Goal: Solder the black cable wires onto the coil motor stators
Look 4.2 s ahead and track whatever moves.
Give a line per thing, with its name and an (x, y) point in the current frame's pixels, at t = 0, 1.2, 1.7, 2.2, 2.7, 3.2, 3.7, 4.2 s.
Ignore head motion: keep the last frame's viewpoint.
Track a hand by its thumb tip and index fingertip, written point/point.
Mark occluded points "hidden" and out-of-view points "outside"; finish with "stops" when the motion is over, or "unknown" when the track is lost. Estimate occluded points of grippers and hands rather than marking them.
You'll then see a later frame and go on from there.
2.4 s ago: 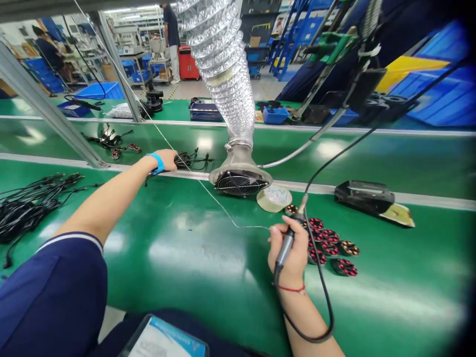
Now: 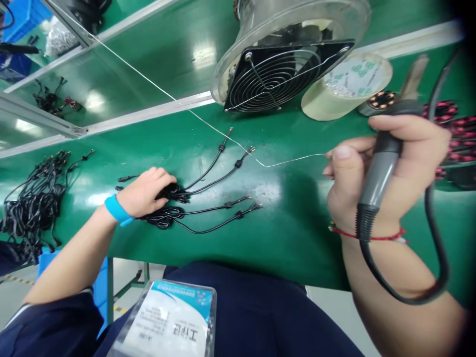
soldering iron: (381, 169) (318, 173) (378, 138) (350, 160) (280, 181) (268, 189) (273, 191) (275, 190)
solder wire: (262, 165) (197, 149) (176, 153) (185, 150) (166, 150) (176, 149) (178, 155) (175, 158)
bundle of black cables: (167, 203) (161, 182) stops
copper coil stator: (395, 112) (395, 112) (353, 132) (321, 147) (266, 173) (253, 180) (257, 180) (259, 182)
copper coil stator: (380, 101) (380, 101) (383, 96) (338, 123) (304, 143) stops
left hand: (163, 198)/(174, 184) (257, 176)/(259, 165) (238, 165)/(241, 169) (243, 173)/(244, 179) (239, 170)/(241, 168) (248, 174)/(232, 181) (242, 171)/(238, 177) (249, 173)/(243, 180)
right hand: (334, 151)/(365, 119) (290, 164)/(300, 144) (362, 137)/(355, 112) (333, 151)/(331, 139) (267, 182)/(263, 160) (249, 188)/(249, 168) stops

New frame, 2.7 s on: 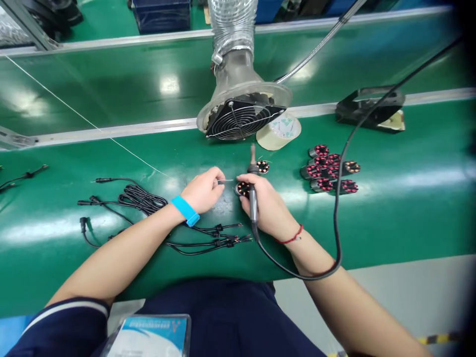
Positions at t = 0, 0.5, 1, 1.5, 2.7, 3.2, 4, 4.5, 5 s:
soldering iron: (253, 195) (246, 202) (250, 203) (252, 203) (257, 198) (277, 197) (280, 196) (280, 196) (271, 199)
solder wire: (152, 168) (164, 167) (168, 173) (166, 176) (171, 173) (172, 175) (179, 176) (179, 175) (175, 178)
left hand: (221, 186)/(223, 185) (229, 190)/(217, 197) (224, 188)/(222, 193) (231, 189)/(227, 195) (233, 195)/(226, 197) (232, 202)/(227, 203) (244, 188)/(236, 194) (248, 194)/(238, 204) (232, 199)/(230, 198)
right hand: (243, 197)/(240, 178) (230, 202)/(230, 185) (234, 203)/(233, 185) (233, 204)/(233, 187) (242, 200)/(243, 178) (254, 195)/(260, 174) (250, 193)/(261, 171) (251, 196)/(263, 173) (247, 198)/(257, 177)

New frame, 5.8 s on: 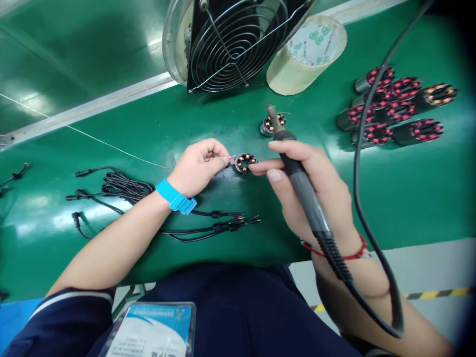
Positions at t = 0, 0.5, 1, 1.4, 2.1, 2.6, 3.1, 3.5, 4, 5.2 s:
soldering iron: (301, 186) (333, 202) (327, 208) (324, 206) (306, 188) (257, 163) (262, 162) (265, 160) (260, 165) (320, 215)
solder wire: (145, 162) (147, 155) (151, 158) (152, 158) (150, 157) (145, 155) (146, 156) (145, 148) (147, 146) (157, 149)
left hand: (225, 162)/(225, 161) (218, 164)/(222, 167) (217, 163)/(222, 166) (219, 161)/(224, 164) (219, 160)/(222, 163) (219, 160)/(221, 163) (218, 157)/(219, 157) (224, 161)/(224, 167) (216, 165)/(220, 168) (215, 167)/(218, 170)
right hand: (268, 174)/(268, 145) (280, 184)/(293, 167) (270, 193)/(279, 182) (269, 192)/(280, 181) (266, 180)/(276, 150) (240, 162)/(227, 134) (240, 163)/(237, 131) (235, 163)/(238, 131) (237, 169)/(231, 141) (270, 200)/(283, 188)

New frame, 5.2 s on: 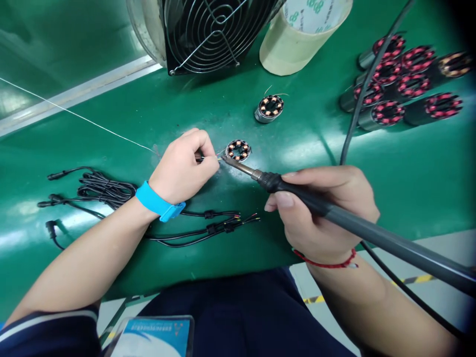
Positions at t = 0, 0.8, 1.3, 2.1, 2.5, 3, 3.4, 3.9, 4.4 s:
soldering iron: (331, 211) (333, 211) (321, 201) (251, 160) (257, 156) (257, 156) (267, 154) (266, 159) (263, 163)
solder wire: (134, 143) (138, 145) (135, 145) (131, 145) (131, 152) (130, 144) (132, 139) (138, 134) (137, 138)
copper coil stator: (238, 151) (238, 151) (238, 151) (237, 152) (243, 150) (242, 154) (248, 151) (248, 153) (237, 148)
left hand: (204, 161)/(207, 164) (206, 160)/(207, 164) (205, 159)/(207, 164) (207, 158)/(210, 161) (209, 153)/(212, 154) (210, 151)/(211, 152) (215, 151)/(214, 153) (211, 156)/(217, 162) (209, 162)/(213, 165)
right hand: (268, 196)/(283, 181) (267, 197)/(283, 179) (264, 189)/(272, 160) (231, 153)/(212, 133) (234, 155)/(223, 126) (228, 156)/(223, 126) (231, 154)/(232, 120) (234, 156)/(230, 123) (233, 156)/(220, 136)

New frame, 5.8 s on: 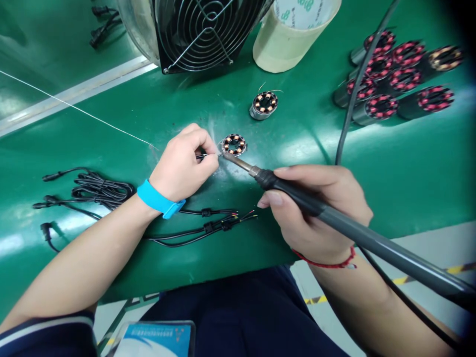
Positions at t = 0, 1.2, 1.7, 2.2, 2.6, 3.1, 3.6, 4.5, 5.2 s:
soldering iron: (327, 213) (330, 186) (260, 151) (249, 154) (244, 151) (242, 152) (243, 152) (245, 154) (260, 152)
solder wire: (134, 137) (132, 138) (130, 138) (128, 142) (112, 154) (117, 151) stops
copper coil stator: (234, 146) (234, 146) (231, 145) (232, 144) (233, 148) (230, 151) (226, 153) (227, 156) (226, 159)
left hand: (207, 159)/(210, 162) (208, 154)/(210, 159) (207, 154)/(210, 158) (205, 155)/(210, 148) (208, 147)/(201, 152) (215, 151)/(206, 153) (216, 149)/(209, 155) (210, 153)/(208, 155) (214, 158)/(210, 159)
right hand: (263, 193)/(275, 173) (261, 168)/(253, 135) (232, 155)/(224, 122) (233, 150)/(218, 126) (229, 156)/(216, 123) (227, 160)/(211, 124) (229, 149)/(217, 120) (224, 155)/(214, 124) (219, 160)/(218, 122)

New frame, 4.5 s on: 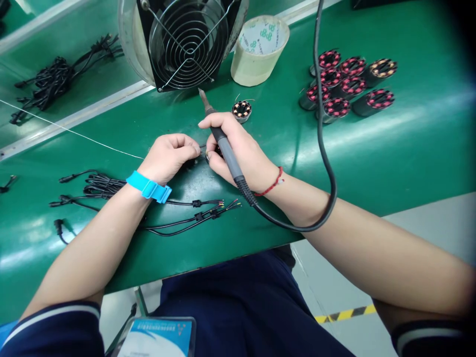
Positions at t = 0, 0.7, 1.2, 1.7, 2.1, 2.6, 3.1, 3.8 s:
soldering iron: (227, 152) (237, 149) (240, 147) (236, 153) (235, 150) (228, 155) (226, 155) (261, 124)
solder wire: (125, 153) (125, 153) (129, 153) (129, 152) (128, 154) (124, 149) (123, 151) (107, 130)
copper coil stator: (213, 155) (212, 157) (216, 159) (215, 157) (214, 159) (215, 158) (207, 163) (168, 120)
left hand: (199, 152)/(198, 155) (202, 156)/(199, 158) (205, 158)/(202, 161) (205, 154)/(202, 159) (207, 154)/(202, 160) (200, 156)/(196, 163) (202, 157)/(203, 165) (182, 126)/(194, 128)
right hand: (211, 154)/(200, 129) (206, 158)/(203, 127) (207, 161)/(204, 130) (213, 158)/(203, 131) (217, 155)/(203, 129) (213, 160)/(200, 132) (211, 157)/(200, 135) (247, 127)/(246, 92)

